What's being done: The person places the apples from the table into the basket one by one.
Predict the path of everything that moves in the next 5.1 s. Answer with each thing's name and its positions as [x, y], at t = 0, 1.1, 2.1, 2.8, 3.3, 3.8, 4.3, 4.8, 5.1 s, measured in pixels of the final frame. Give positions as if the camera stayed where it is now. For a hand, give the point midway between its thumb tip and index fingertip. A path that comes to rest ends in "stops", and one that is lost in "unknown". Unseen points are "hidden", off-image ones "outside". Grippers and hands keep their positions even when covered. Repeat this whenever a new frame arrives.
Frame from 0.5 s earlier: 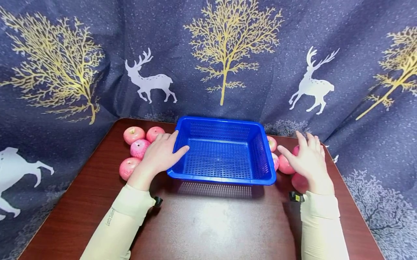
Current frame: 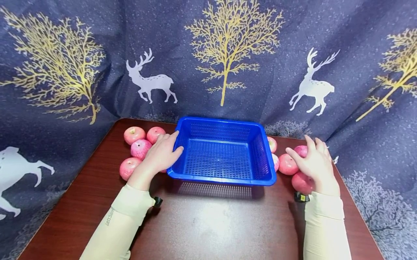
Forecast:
dark pink mottled apple: [302, 153] [302, 153] [303, 155] [305, 153] [303, 146] [294, 140] [277, 136] [257, 132] [248, 131]
right hand: [299, 142] [302, 145] [305, 150] [307, 147] [306, 139] [296, 133] [276, 133] [256, 129] [246, 129]

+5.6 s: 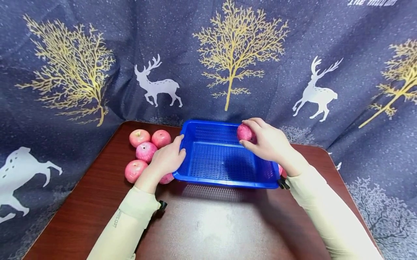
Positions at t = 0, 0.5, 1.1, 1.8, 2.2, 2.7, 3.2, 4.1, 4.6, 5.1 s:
dark pink mottled apple: [246, 134] [232, 133] [217, 136] [202, 140] [199, 142] [198, 143] [198, 144] [200, 146] [204, 147] [204, 147]
right hand: [241, 132] [228, 131] [213, 133] [198, 140] [195, 141] [194, 143] [194, 144] [194, 144] [194, 145] [196, 139]

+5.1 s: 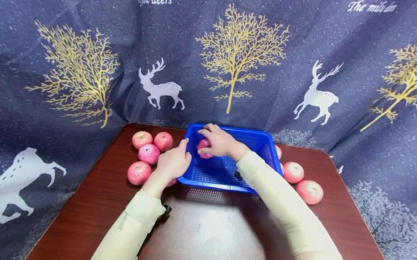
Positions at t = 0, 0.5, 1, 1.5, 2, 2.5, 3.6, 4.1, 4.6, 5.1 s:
right hand: [198, 141] [210, 133] [232, 129] [258, 129] [277, 140] [293, 149] [302, 160] [298, 164] [294, 166] [289, 168]

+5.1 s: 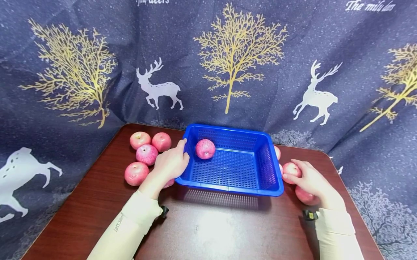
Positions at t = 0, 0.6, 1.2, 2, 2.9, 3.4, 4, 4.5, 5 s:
light red apple: [291, 172] [291, 172] [291, 172] [292, 171] [296, 168] [300, 162] [298, 155] [286, 147] [276, 145]
right hand: [288, 168] [286, 168] [286, 169] [287, 168] [292, 164] [297, 156] [296, 148] [284, 142] [273, 139]

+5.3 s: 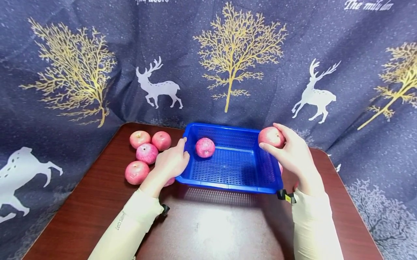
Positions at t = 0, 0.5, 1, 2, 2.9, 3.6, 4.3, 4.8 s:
light red apple: [271, 139] [261, 134] [250, 132] [230, 141] [223, 146] [219, 146] stops
right hand: [268, 134] [257, 129] [246, 129] [226, 140] [219, 146] [215, 146] stops

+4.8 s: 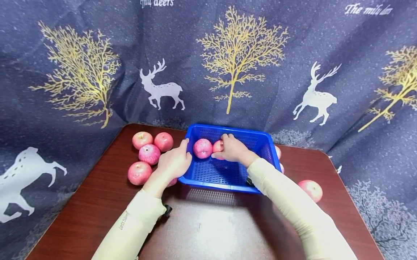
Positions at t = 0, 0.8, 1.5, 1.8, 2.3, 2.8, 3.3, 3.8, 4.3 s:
right hand: [216, 148] [217, 141] [229, 131] [239, 128] [258, 129] [274, 134] [285, 144] [290, 152] [293, 159]

